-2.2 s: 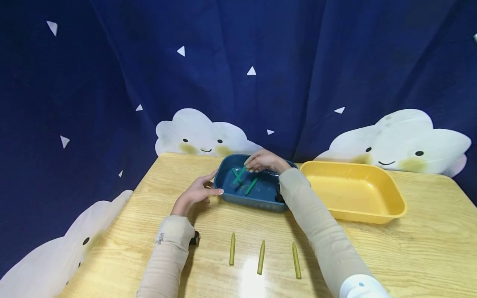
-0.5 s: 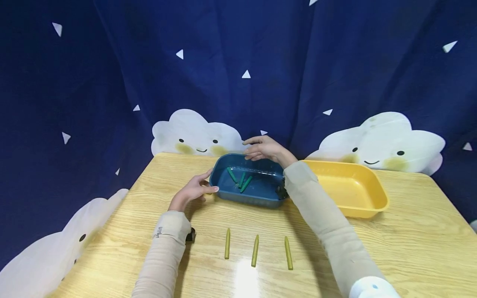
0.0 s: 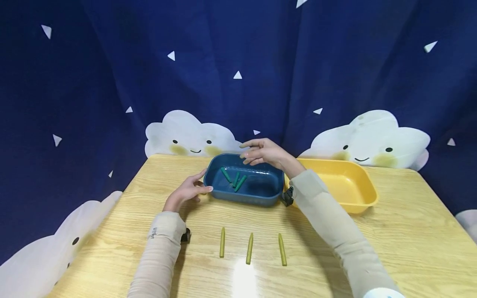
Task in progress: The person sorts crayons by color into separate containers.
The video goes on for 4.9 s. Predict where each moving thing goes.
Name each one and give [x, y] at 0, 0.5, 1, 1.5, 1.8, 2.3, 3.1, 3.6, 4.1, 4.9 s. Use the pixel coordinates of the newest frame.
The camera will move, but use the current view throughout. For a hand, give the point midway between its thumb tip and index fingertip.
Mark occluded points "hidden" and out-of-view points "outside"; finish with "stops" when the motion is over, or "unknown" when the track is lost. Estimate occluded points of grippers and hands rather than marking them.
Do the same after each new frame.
left hand: [212, 178] [212, 179] [213, 179] [207, 175] [209, 177] [212, 185] [219, 196] [224, 201] [231, 206] [229, 229]
right hand: [244, 150] [259, 158] [281, 164] [308, 171] [324, 178] [347, 185] [369, 189] [375, 189] stops

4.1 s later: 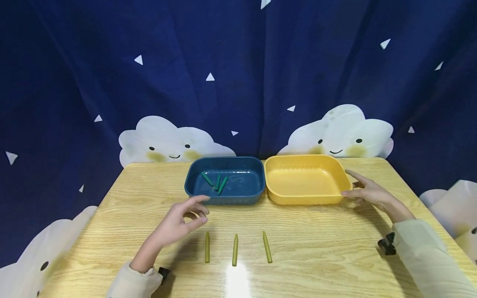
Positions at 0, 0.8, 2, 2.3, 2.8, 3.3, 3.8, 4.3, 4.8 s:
yellow crayon: [207, 248] [207, 248] [211, 241] [215, 237] [224, 215] [237, 196] [250, 181] [265, 164] [280, 153]
left hand: [211, 209] [212, 233] [210, 235] [212, 229] [221, 211] [233, 193] [246, 176] [262, 158] [279, 145]

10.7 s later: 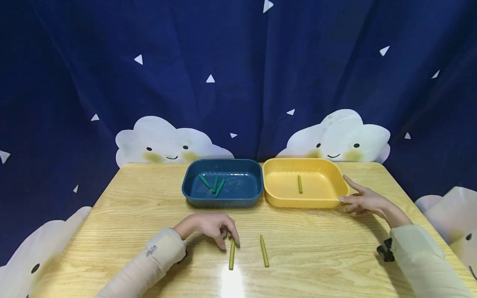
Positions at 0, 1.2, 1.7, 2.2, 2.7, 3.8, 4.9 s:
yellow crayon: [232, 253] [229, 250] [233, 239] [238, 220] [247, 200] [270, 162] [301, 144]
left hand: [234, 246] [229, 244] [233, 233] [237, 216] [245, 197] [267, 160] [296, 140]

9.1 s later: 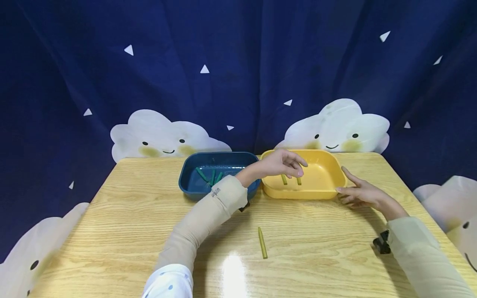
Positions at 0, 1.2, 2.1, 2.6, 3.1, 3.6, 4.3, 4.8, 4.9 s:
yellow crayon: [262, 243] [262, 243] [262, 243] [262, 242] [262, 244] [265, 240] [274, 223] [279, 205] [280, 202]
left hand: [306, 171] [271, 211] [265, 231] [262, 232] [258, 233] [263, 229] [270, 212] [274, 194] [275, 191]

